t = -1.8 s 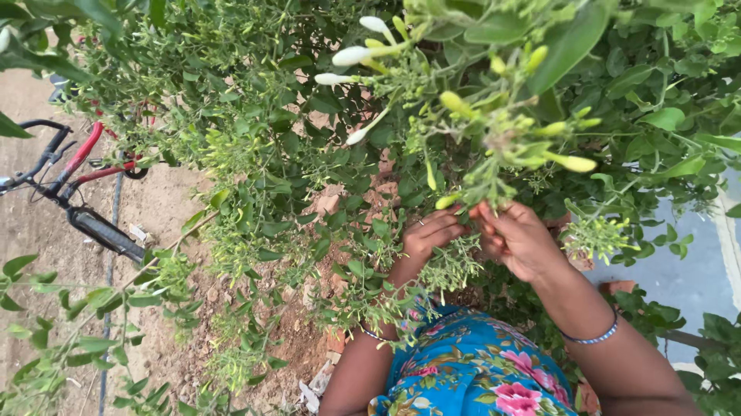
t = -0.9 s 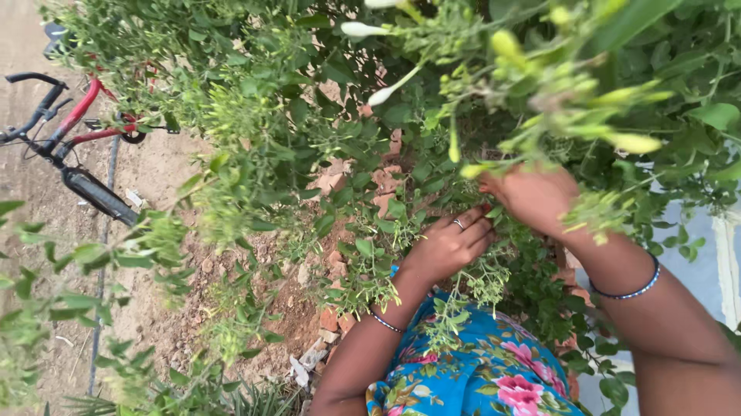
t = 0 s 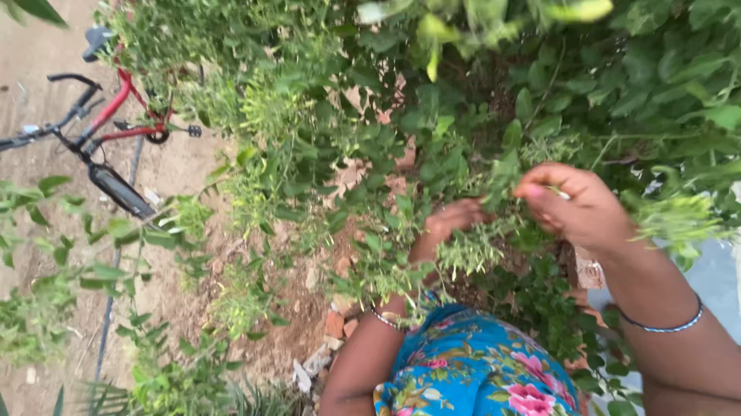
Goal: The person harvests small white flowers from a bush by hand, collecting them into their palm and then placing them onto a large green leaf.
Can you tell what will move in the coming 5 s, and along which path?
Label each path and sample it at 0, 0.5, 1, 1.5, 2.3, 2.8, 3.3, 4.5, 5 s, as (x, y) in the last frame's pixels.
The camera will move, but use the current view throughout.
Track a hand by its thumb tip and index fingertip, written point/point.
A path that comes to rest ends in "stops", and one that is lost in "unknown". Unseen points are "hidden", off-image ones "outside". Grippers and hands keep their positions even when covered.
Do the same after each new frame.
handful of white flower buds: (556, 192) (482, 300) (452, 305) (455, 306) (479, 263) (487, 219) hidden hidden hidden
left hand: (472, 229)/(488, 217) (473, 220)/(488, 208) (472, 227)/(488, 215) (471, 223)/(490, 210) (433, 222)/(441, 199) (424, 202)/(426, 182) (410, 163)/(384, 166) (527, 255)/(534, 231) (585, 306)/(577, 297)
right hand: (524, 194)/(517, 191) (464, 299)/(447, 309) (427, 310)/(417, 301) (428, 305)/(429, 301) (486, 250)/(473, 256) (495, 171)/(485, 209) (600, 266)/(606, 291) outside outside

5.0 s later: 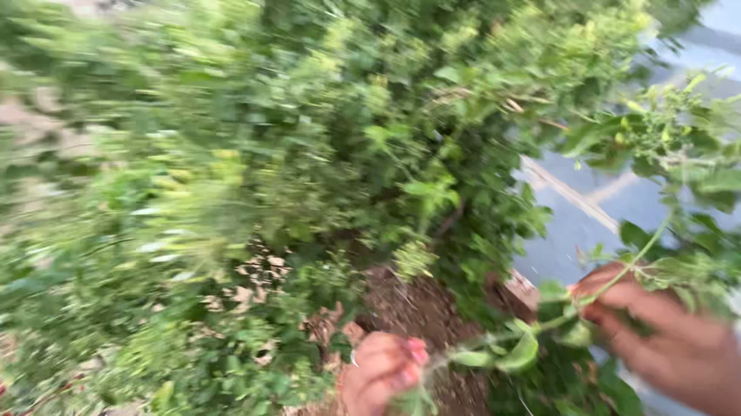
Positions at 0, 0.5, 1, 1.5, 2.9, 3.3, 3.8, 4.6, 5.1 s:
left hand: (432, 373)/(414, 372) (222, 322)/(176, 343) (181, 331)/(173, 299) (276, 376)/(280, 347) (303, 310)/(302, 300) (286, 353)/(294, 341) (326, 364)/(331, 356) (278, 369)/(295, 368) (296, 361)/(305, 361)
right hand: (595, 323)/(581, 299) (334, 263)/(325, 221) (240, 244)/(170, 176) (310, 311)/(297, 290) (317, 325)/(299, 320) (304, 332)/(295, 316) (342, 327)/(327, 309) (336, 324)/(321, 314) (336, 330)/(324, 323)

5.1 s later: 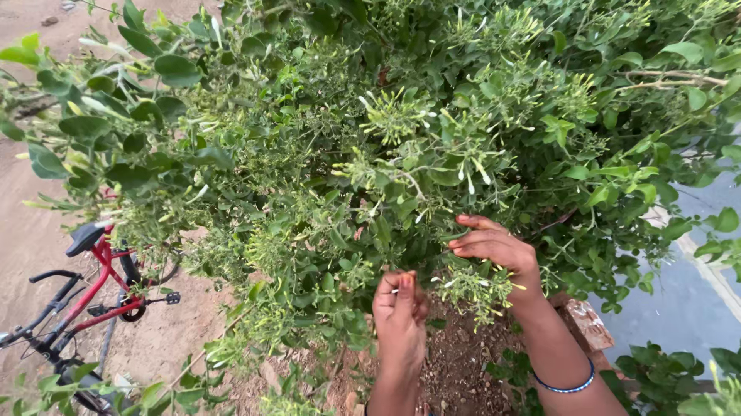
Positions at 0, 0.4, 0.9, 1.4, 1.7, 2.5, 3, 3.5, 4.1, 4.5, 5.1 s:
handful of white flower buds: (416, 298) (420, 304) (424, 309) (428, 314) hidden hidden (410, 327) (406, 311) (401, 290) (408, 286) hidden
left hand: (405, 279)/(410, 283) (413, 275)/(427, 271) (398, 284)/(407, 287) (426, 284)/(444, 307) (430, 297)/(434, 315) (436, 305)/(445, 326) (416, 304)/(421, 318) (398, 231)/(428, 242) (397, 269)/(410, 277) (407, 260)/(421, 268) (411, 263)/(423, 273)
right hand: (471, 260)/(457, 251) (475, 267)/(459, 251) (465, 273)/(456, 257) (466, 268)/(453, 261) (467, 262)/(452, 260) (463, 266)/(451, 263) (462, 266)/(452, 265) (462, 270)/(451, 266) (465, 274)/(454, 266) (578, 251)/(576, 240) (449, 263)/(442, 260)

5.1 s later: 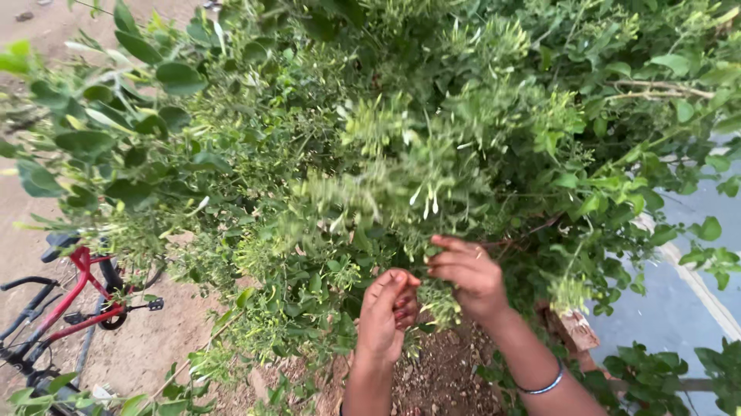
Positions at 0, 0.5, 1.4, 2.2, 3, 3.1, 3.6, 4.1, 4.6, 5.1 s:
handful of white flower buds: hidden hidden hidden hidden (509, 392) (498, 400) (471, 401) (449, 402) hidden hidden
left hand: (401, 274)/(413, 285) (400, 227)/(375, 201) (480, 272)/(478, 241) (469, 270)/(464, 248) (471, 282)/(466, 253) (469, 280)/(467, 253) (456, 285)/(449, 259) (443, 286)/(441, 263) (447, 274)/(441, 260) (449, 291)/(449, 274)
right hand: (439, 274)/(432, 272) (428, 277)/(422, 279) (495, 325)/(541, 294) (524, 369)/(517, 359) (511, 366)/(500, 377) (493, 372)/(482, 378) (461, 387)/(454, 397) (435, 371)/(426, 379) (579, 327)/(559, 344) (519, 224)/(530, 205)

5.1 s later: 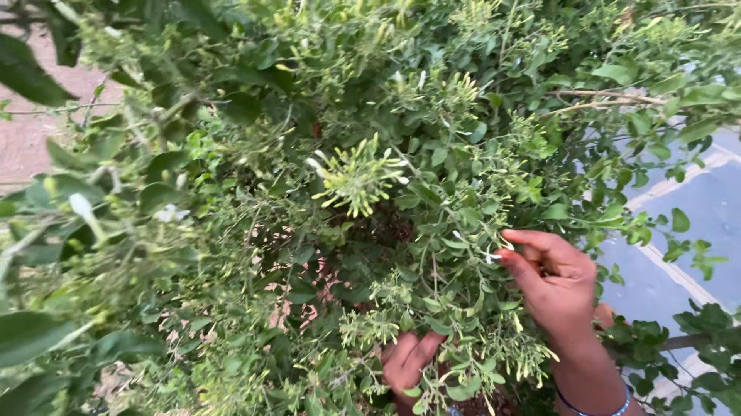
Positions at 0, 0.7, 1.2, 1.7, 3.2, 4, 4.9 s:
handful of white flower buds: hidden hidden hidden (539, 247) (581, 258) hidden hidden
left hand: (442, 335)/(439, 318) (459, 344)/(464, 336) (471, 344)/(474, 341) (478, 339)/(479, 334) (482, 321)/(481, 316) (458, 399)/(448, 362) (497, 347)/(499, 325)
right hand: (505, 255)/(511, 233) (515, 255)/(496, 257) (506, 270)/(514, 273) (521, 239)/(524, 255) (573, 232)/(555, 237) (460, 325)/(488, 307) (462, 357)/(449, 342)

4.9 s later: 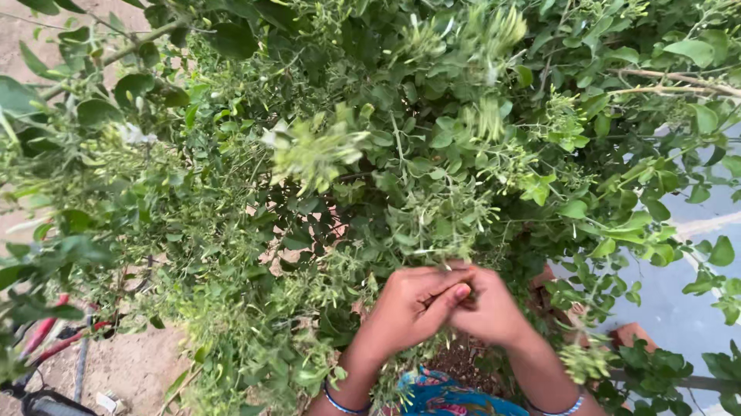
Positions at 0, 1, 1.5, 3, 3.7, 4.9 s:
handful of white flower buds: hidden (499, 294) (485, 269) hidden (518, 298) hidden
left hand: (463, 291)/(473, 272) (467, 275)/(461, 278) (462, 289)/(458, 288) (446, 259)/(447, 262) (451, 254)/(455, 258) (458, 260)/(450, 273)
right hand: (447, 303)/(438, 287) (494, 279)/(489, 287) (453, 274)/(447, 256) (484, 248)/(483, 247) (497, 269)/(495, 273) (476, 236)/(468, 243)

